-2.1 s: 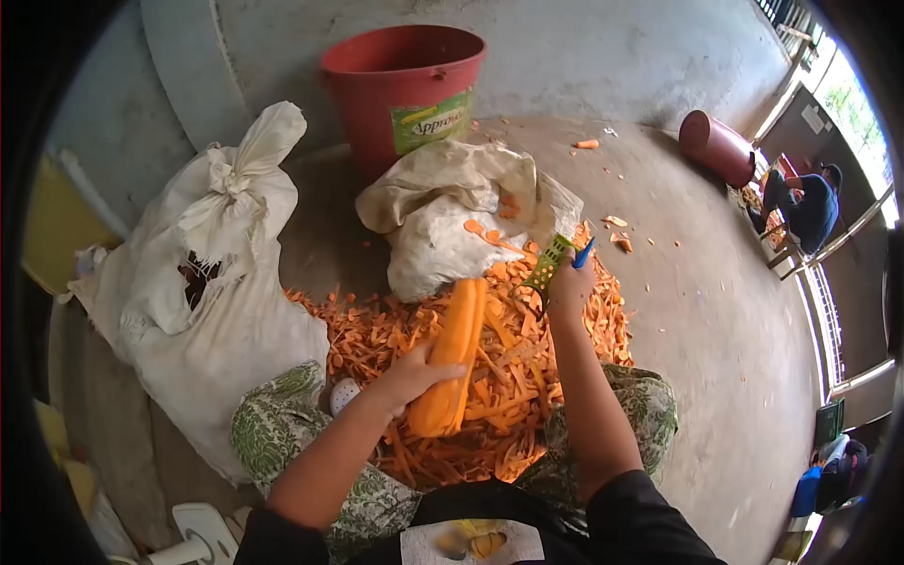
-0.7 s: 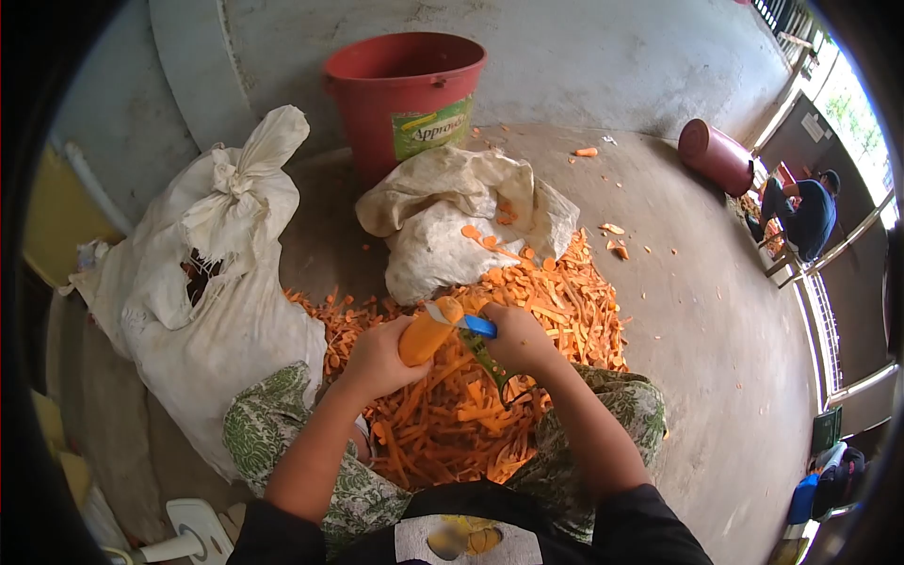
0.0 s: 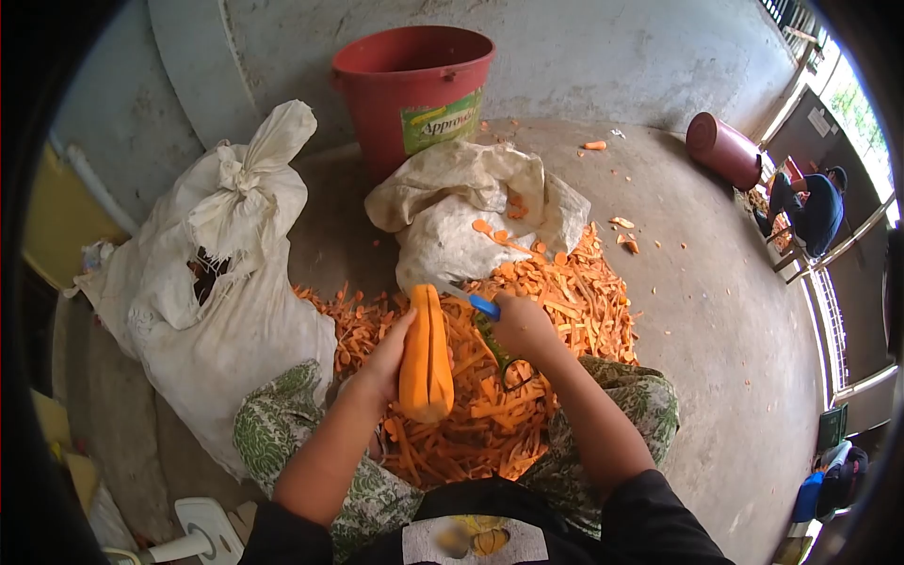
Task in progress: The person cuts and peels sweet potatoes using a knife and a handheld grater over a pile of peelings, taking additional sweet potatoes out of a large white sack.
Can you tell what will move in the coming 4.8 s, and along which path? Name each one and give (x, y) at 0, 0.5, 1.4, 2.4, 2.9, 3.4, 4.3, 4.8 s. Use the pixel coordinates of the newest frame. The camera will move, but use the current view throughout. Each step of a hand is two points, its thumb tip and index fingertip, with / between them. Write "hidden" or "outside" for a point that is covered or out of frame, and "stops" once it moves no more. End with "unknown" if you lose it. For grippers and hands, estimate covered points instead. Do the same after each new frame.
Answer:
blue-handled knife: (470, 299) (451, 347) (468, 309) (483, 319) (467, 352) (471, 347) (484, 309) (465, 339)
green handheld grater-peeler: (496, 346) (494, 387) (497, 356) (515, 367) (503, 393) (506, 389) (509, 355) (502, 382)
left hand: (418, 313)/(442, 329) (417, 312)/(445, 325) (417, 317)/(448, 330) (433, 326)/(461, 343) (438, 332)/(462, 348) (440, 333)/(463, 355) (422, 331)/(453, 348) (429, 331)/(454, 352)
right hand: (499, 320)/(503, 314) (487, 362)/(491, 355) (496, 327)/(500, 328) (513, 339)/(519, 343) (501, 367)/(502, 371) (505, 366)/(506, 362) (512, 328)/(516, 330) (501, 352)/(503, 353)

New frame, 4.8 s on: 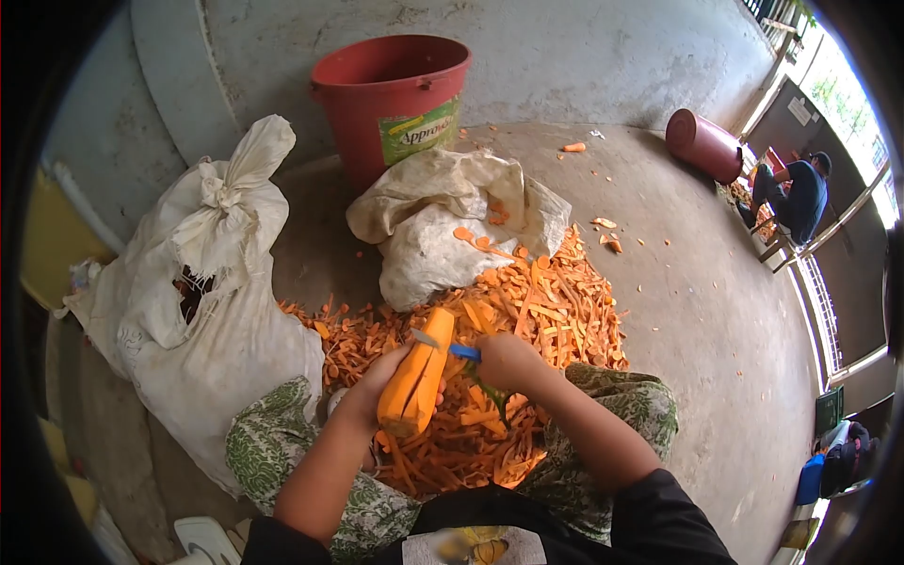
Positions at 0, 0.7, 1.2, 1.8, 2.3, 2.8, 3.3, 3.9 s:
large peeled orange sweet potato: (418, 373) (417, 375) (397, 333) (447, 349) (406, 315) (421, 323) (472, 352) (412, 320)
blue-handled knife: (451, 347) (496, 315) (453, 311) (504, 266) (424, 348) (438, 343) (497, 276) (430, 349)
green handheld grater-peeler: (490, 388) (516, 362) (451, 393) (493, 330) (490, 357) (486, 385) (481, 388) (475, 391)
left hand: (414, 341)/(439, 362) (408, 341)/(442, 360) (419, 345)/(408, 308) (437, 394)/(444, 378) (421, 360)/(419, 349) (438, 366)/(434, 354) (474, 419)/(474, 393) (429, 360)/(426, 352)
right hand: (487, 359)/(489, 360) (515, 334)/(524, 339) (431, 346)/(419, 337) (482, 282)/(480, 289) (457, 359)/(466, 347) (475, 347)/(481, 341) (503, 308)/(510, 307) (458, 363)/(472, 356)

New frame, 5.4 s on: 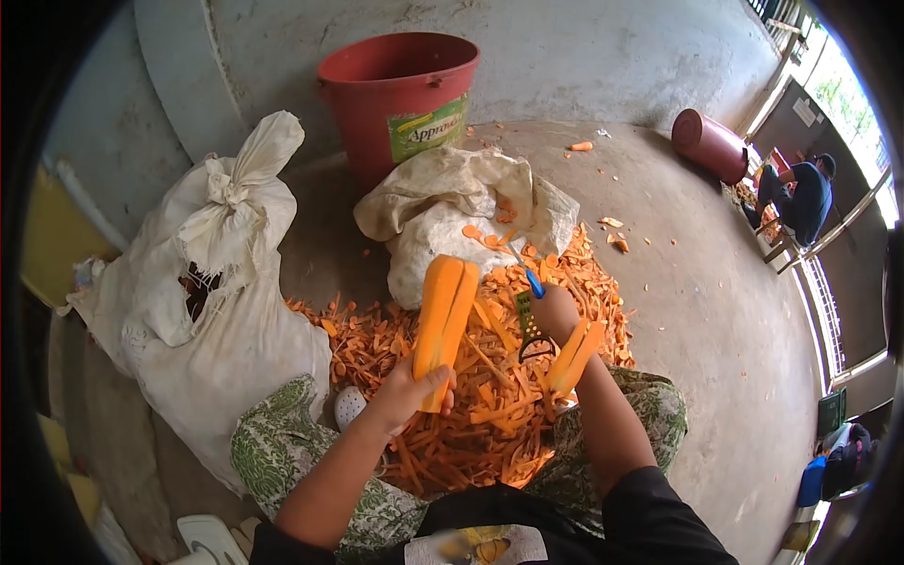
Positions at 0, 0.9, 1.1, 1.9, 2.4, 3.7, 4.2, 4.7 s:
large peeled orange sweet potato: (442, 331) (438, 321) (441, 322) (434, 330) (437, 344) (449, 363) (480, 371) (434, 357)
blue-handled knife: (528, 274) (456, 343) (457, 347) (454, 331) (461, 325) (477, 323) (532, 276) (481, 321)
green handheld grater-peeler: (530, 322) (507, 392) (508, 397) (500, 378) (495, 374) (503, 362) (522, 310) (494, 380)
left hand: (452, 375)/(451, 364) (456, 353)/(452, 338) (460, 362)/(457, 345) (455, 363)/(450, 348) (463, 368)/(453, 359) (469, 393)/(463, 383) (476, 423)/(476, 394) (449, 381)/(449, 348)
right hand: (532, 298)/(538, 306) (493, 348)/(501, 341) (496, 351)/(503, 345) (489, 333)/(495, 327) (486, 334)/(493, 329) (499, 329)/(504, 327) (526, 298)/(533, 307) (473, 336)/(481, 337)

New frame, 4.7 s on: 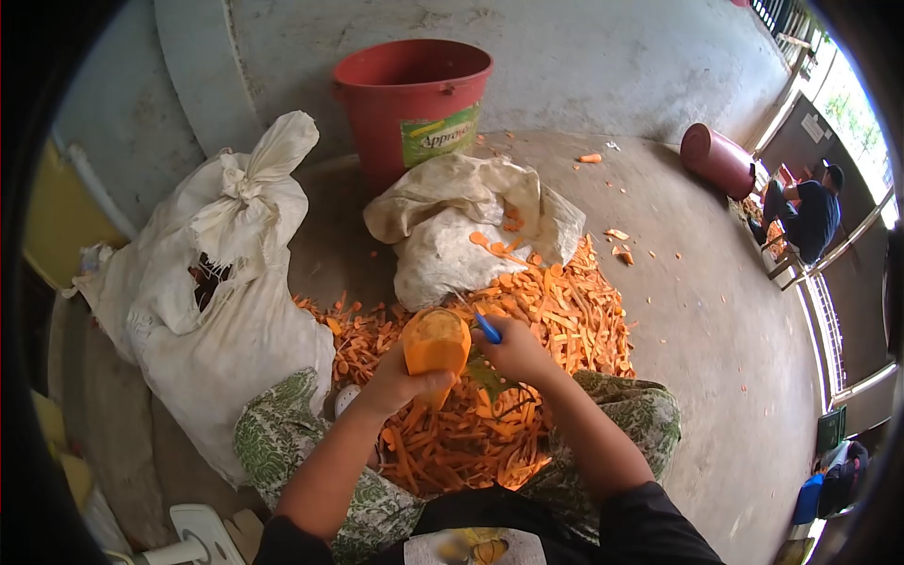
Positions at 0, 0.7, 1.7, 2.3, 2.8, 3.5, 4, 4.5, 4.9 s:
large peeled orange sweet potato: (436, 353) (435, 382) (446, 396) (428, 337) (463, 345) (433, 339) (446, 340) (445, 354) (425, 342)
blue-handled knife: (483, 322) (492, 374) (485, 360) (466, 345) (510, 284) (466, 330) (470, 347) (535, 285) (448, 354)
green handheld grater-peeler: (493, 380) (521, 383) (501, 369) (483, 386) (481, 312) (502, 376) (509, 400) (537, 334) (495, 396)
left hand: (450, 376)/(451, 345) (444, 376)/(452, 370) (462, 411)/(467, 387) (431, 338)/(439, 314) (391, 313)/(454, 310) (412, 317)/(448, 323) (425, 323)/(464, 339) (427, 339)/(467, 355) (402, 321)/(446, 337)
right hand: (475, 336)/(483, 338) (508, 371)/(508, 354) (489, 360)/(487, 345) (477, 361)/(484, 367) (486, 306)/(480, 305) (488, 345)/(502, 338) (497, 357)/(509, 350) (543, 313)/(551, 317) (478, 363)/(486, 353)

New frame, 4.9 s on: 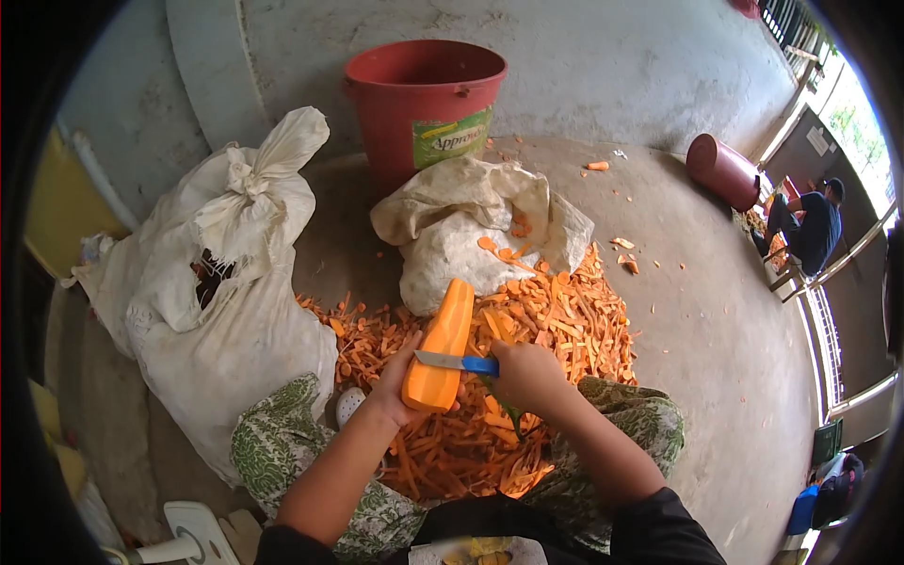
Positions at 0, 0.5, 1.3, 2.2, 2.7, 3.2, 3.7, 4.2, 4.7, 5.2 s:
large peeled orange sweet potato: (439, 350) (469, 383) (449, 373) (438, 361) (450, 340) (437, 362) (418, 236) (453, 64) hidden hidden
blue-handled knife: (462, 363) (508, 302) (472, 343) (511, 317) (548, 311) (574, 295) (596, 281) (598, 286) (563, 291) (528, 290)
green handheld grater-peeler: (508, 407) (521, 356) (502, 386) (529, 369) (541, 358) (561, 342) (584, 329) (586, 331) (559, 336) (535, 333)
left hand: (416, 328)/(460, 346) (443, 366)/(484, 384) (427, 354)/(467, 370) (452, 388)/(446, 347) (457, 376)/(451, 338) (426, 339)/(440, 346) (385, 237)/(402, 203) (226, 197)/(224, 195) (214, 307)/(211, 313) (225, 308)/(222, 311)
right hand: (492, 373)/(500, 363) (521, 323)/(525, 322) (499, 357)/(507, 352) (521, 336)/(529, 337) (538, 320)/(544, 326) (563, 302)/(568, 313) (587, 290)/(591, 300) (589, 295)/(594, 302) (560, 304)/(568, 307) (534, 307)/(540, 306)

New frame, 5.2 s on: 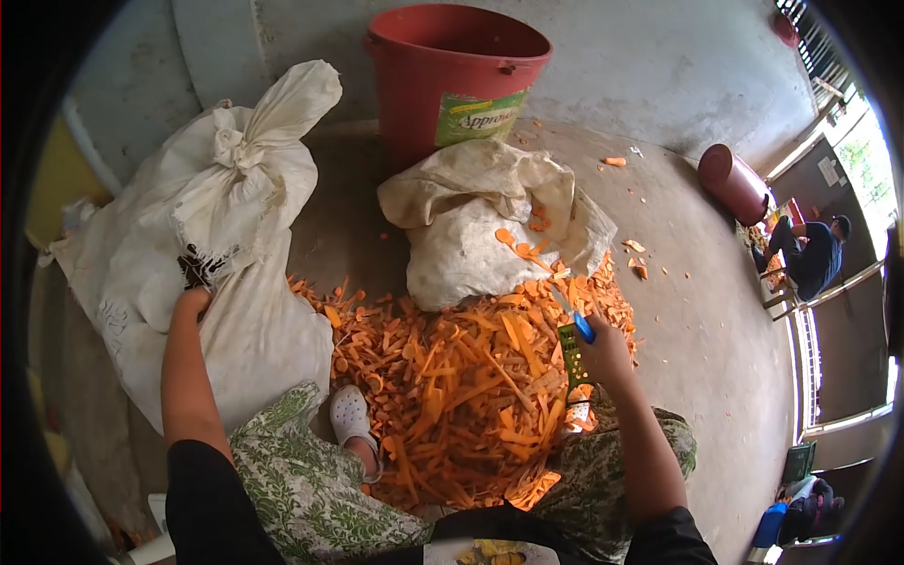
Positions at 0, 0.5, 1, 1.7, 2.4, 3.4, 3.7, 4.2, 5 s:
blue-handled knife: (573, 314) (579, 320) (602, 326) (618, 348) (615, 354) (626, 361) (643, 314) (642, 325) (645, 330)
green handheld grater-peeler: (576, 362) (581, 366) (598, 372) (560, 407) (560, 402) (569, 398) (598, 338) (593, 356) (586, 368)
stubby brownish-orange sweet potato: hidden hidden (192, 236) (538, 437) (534, 439) (532, 436) (551, 453) (544, 448) (535, 429)
left hand: (208, 299)/(205, 302) (201, 304)/(198, 307) (160, 226)/(187, 205) (530, 392)/(559, 398) (530, 390)/(556, 404) (535, 393)/(558, 406) (557, 414)/(571, 436) (554, 416)/(562, 429) (540, 392)/(563, 412)
right hand: (580, 333)/(584, 332) (586, 339)/(592, 335) (604, 343)/(609, 340) (595, 354)/(582, 374) (594, 354)/(580, 370) (603, 357)/(589, 370) (632, 311)/(613, 317) (629, 321)/(609, 326) (620, 332)/(604, 343)

